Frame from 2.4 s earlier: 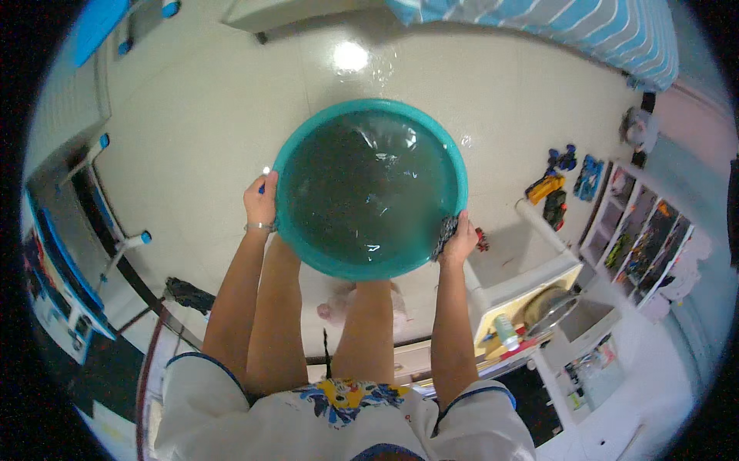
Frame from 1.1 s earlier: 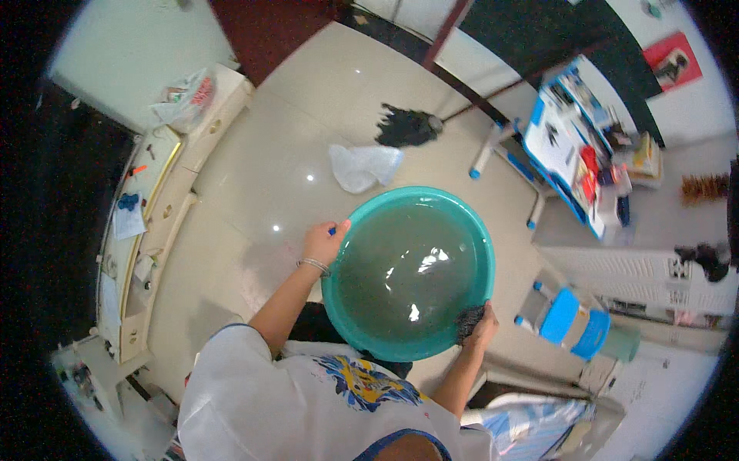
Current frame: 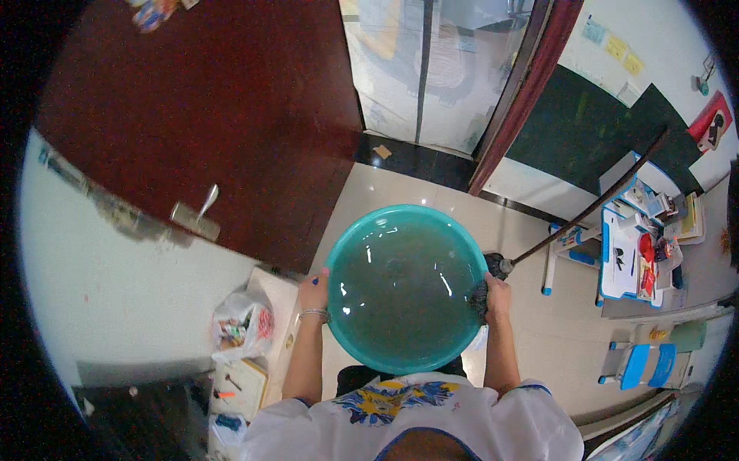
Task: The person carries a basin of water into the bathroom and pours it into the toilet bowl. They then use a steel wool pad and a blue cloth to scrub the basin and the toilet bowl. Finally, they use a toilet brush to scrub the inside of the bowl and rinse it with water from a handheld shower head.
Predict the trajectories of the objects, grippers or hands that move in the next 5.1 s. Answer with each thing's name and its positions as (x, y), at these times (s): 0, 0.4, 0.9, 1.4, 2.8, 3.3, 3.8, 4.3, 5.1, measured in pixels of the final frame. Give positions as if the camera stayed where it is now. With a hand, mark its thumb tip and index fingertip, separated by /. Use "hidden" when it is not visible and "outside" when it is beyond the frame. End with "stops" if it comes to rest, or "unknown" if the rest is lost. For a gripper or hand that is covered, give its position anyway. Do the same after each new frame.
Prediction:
teal plastic basin: (405, 288) (402, 174) (417, 97) (419, 53) (353, 18) (322, 3) outside outside outside
gray scouring pad: (478, 300) (473, 201) (471, 129) (463, 63) (371, 10) outside outside outside outside
small blue cleaning tool: (315, 281) (324, 160) (361, 77) (370, 46) (333, 30) (299, 13) outside outside outside
mesh door curtain: (425, 75) (425, 75) (425, 75) (454, 8) hidden hidden hidden hidden hidden
left hand: (327, 268)/(325, 282) (334, 147)/(330, 164) (372, 71)/(364, 84) (379, 41)/(373, 52) (332, 27)/(334, 32) (300, 11)/(301, 15) outside outside outside
right hand: (489, 275)/(483, 283) (481, 177)/(477, 187) (479, 117)/(477, 125) (469, 53)/(469, 62) (363, 7)/(367, 10) outside outside outside outside

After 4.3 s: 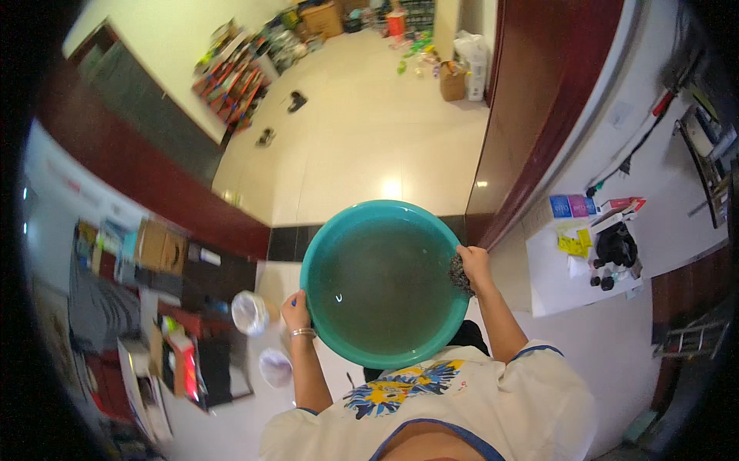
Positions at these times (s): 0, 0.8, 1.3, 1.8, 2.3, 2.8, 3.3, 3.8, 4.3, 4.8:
teal plastic basin: (385, 285) (425, 85) (501, 54) (579, 60) (640, 82) (679, 102) (700, 116) (709, 121) (712, 119) (707, 109)
gray scouring pad: (460, 273) (465, 113) (527, 78) (592, 81) (649, 102) (688, 121) (708, 132) (716, 136) (719, 133) (715, 122)
small blue cleaning tool: (293, 302) (375, 63) (470, 31) (561, 37) (628, 61) (667, 83) (690, 96) (700, 106) (702, 103) (698, 96)
left hand: (301, 291)/(304, 296) (383, 61)/(382, 67) (476, 33)/(474, 36) (568, 40)/(565, 43) (632, 64)/(630, 66) (670, 85)/(669, 87) (692, 100)/(690, 102) (702, 107)/(700, 108) (704, 104)/(703, 106) (699, 97)/(698, 98)
right hand: (458, 251)/(461, 262) (476, 99)/(473, 109) (539, 72)/(535, 78) (605, 81)/(602, 86) (656, 104)/(653, 106) (694, 123)/(691, 123) (711, 134)/(709, 134) (719, 137)/(718, 137) (721, 132)/(720, 133) (716, 120)/(715, 121)

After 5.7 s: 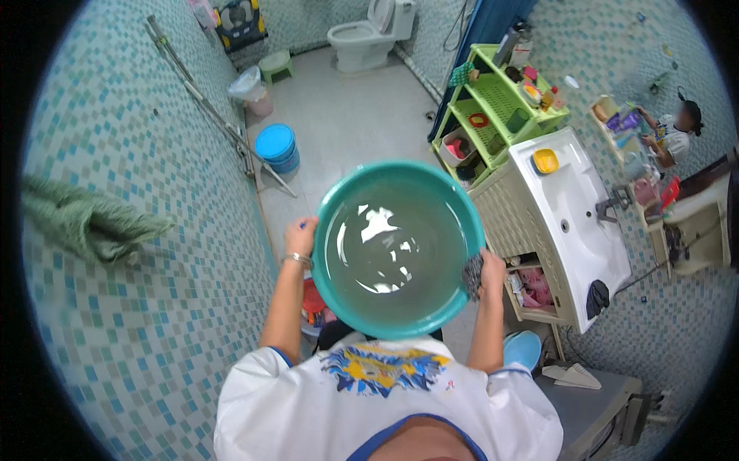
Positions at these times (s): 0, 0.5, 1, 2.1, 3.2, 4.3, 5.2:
teal plastic basin: (398, 249) (354, 105) (339, 47) (346, 26) (339, 31) stops
gray scouring pad: (472, 274) (416, 122) (384, 60) (374, 28) (365, 35) (368, 31) (373, 36)
small blue cleaning tool: (304, 226) (286, 100) (290, 41) (312, 26) (308, 29) (310, 24) (308, 21)
left hand: (314, 218)/(312, 222) (293, 97)/(291, 104) (298, 37)/(297, 43) (317, 24)/(316, 28) (314, 27)/(312, 32) (316, 23)/(314, 27) (316, 17)/(315, 21)
right hand: (483, 250)/(477, 258) (421, 107)/(419, 113) (389, 48)/(387, 53) (379, 23)/(379, 28) (370, 30)/(370, 36) stops

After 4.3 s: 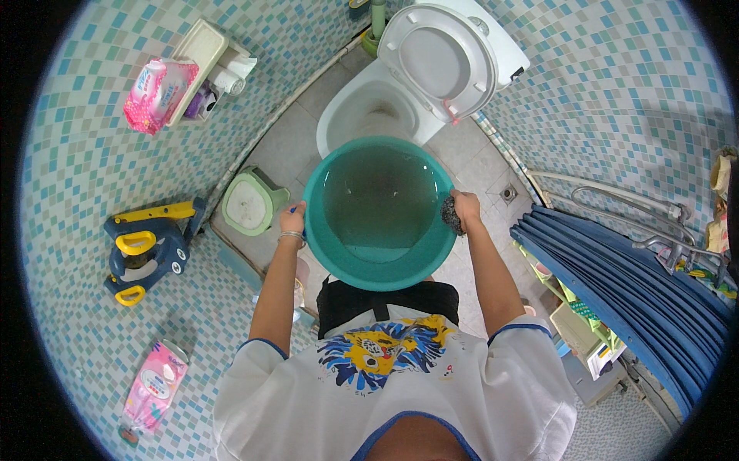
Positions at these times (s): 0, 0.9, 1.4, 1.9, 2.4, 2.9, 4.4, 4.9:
teal plastic basin: (380, 213) (380, 215) (380, 213) (381, 210) (376, 203) (360, 188) (355, 88) (377, 140)
gray scouring pad: (451, 214) (455, 206) (457, 201) (458, 193) (463, 171) (350, 171) (412, 153) (466, 209)
small blue cleaning tool: (293, 211) (297, 234) (296, 231) (296, 236) (304, 244) (295, 234) hidden (310, 163)
left hand: (303, 202)/(304, 206) (299, 202)/(302, 207) (300, 201)/(302, 206) (312, 219)/(312, 218) (313, 223)/(312, 221) (303, 210)/(301, 209) (356, 115)/(353, 109) (330, 137)/(313, 138)
right hand: (453, 192)/(453, 198) (454, 187)/(456, 192) (452, 184)/(459, 188) (451, 176)/(460, 177) (426, 163)/(419, 149) (362, 164)/(363, 161) (418, 165)/(427, 163) (477, 200)/(465, 195)

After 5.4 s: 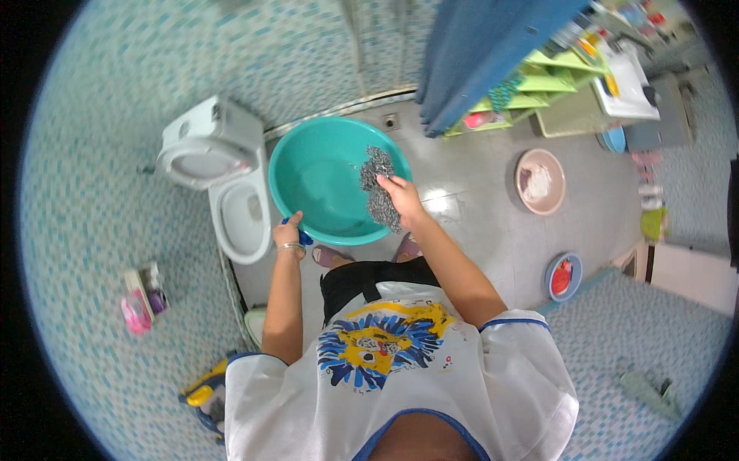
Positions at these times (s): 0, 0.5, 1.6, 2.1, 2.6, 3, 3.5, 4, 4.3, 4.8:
teal plastic basin: (337, 181) (436, 155) (470, 168) (471, 158) (453, 163) (480, 169) (494, 162) (404, 157) (367, 127) (387, 100)
gray scouring pad: (380, 188) (462, 175) (508, 168) (523, 93) (526, 149) (589, 146) (580, 150) (442, 116) (381, 5) (428, 72)
small blue cleaning tool: (303, 236) (382, 185) (445, 195) (446, 192) (430, 198) (453, 197) (464, 192) (386, 200) (346, 178) (355, 151)
left hand: (300, 212)/(300, 216) (393, 160)/(390, 165) (448, 179)/(443, 182) (446, 172)/(441, 177) (430, 180)/(425, 183) (455, 178)/(450, 180) (469, 172)/(464, 175) (383, 180)/(380, 182) (339, 160)/(339, 162) (352, 132)/(353, 136)
right hand: (379, 177)/(376, 181) (466, 168)/(463, 168) (514, 165)/(509, 164) (531, 89)/(527, 89) (534, 146)/(529, 144) (597, 143)/(591, 139) (587, 134)/(583, 135) (432, 90)/(427, 92) outside (420, 46)/(418, 54)

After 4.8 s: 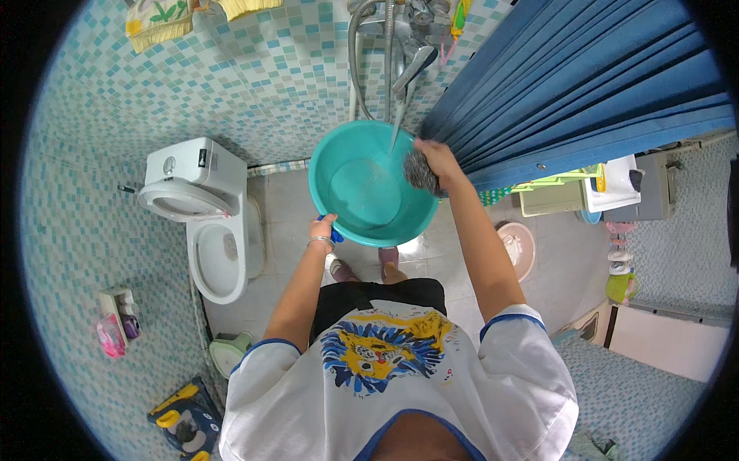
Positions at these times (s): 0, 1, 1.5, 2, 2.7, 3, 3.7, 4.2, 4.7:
teal plastic basin: (373, 184) (387, 173) (380, 167) (391, 172) (366, 191) (327, 225) (202, 313) (173, 294) (174, 283)
gray scouring pad: (420, 171) (340, 170) (330, 194) (352, 154) (381, 212) (391, 193) (330, 215) (319, 218) (328, 214)
small blue cleaning tool: (335, 234) (343, 243) (341, 240) (352, 246) (333, 257) (315, 291) (217, 355) (170, 305) (177, 302)
left hand: (334, 214)/(334, 217) (341, 222)/(341, 221) (337, 220)/(337, 220) (348, 226)/(348, 225) (331, 238)/(331, 237) (305, 272)/(305, 274) (203, 347)/(206, 348) (172, 304)/(172, 309) (179, 302)/(178, 307)
right hand: (418, 142)/(414, 147) (350, 178)/(341, 169) (350, 196)/(340, 192) (358, 159)/(354, 154) (388, 225)/(385, 228) (391, 188)/(385, 185) (333, 209)/(327, 202) (321, 212)/(317, 205) (331, 209)/(329, 201)

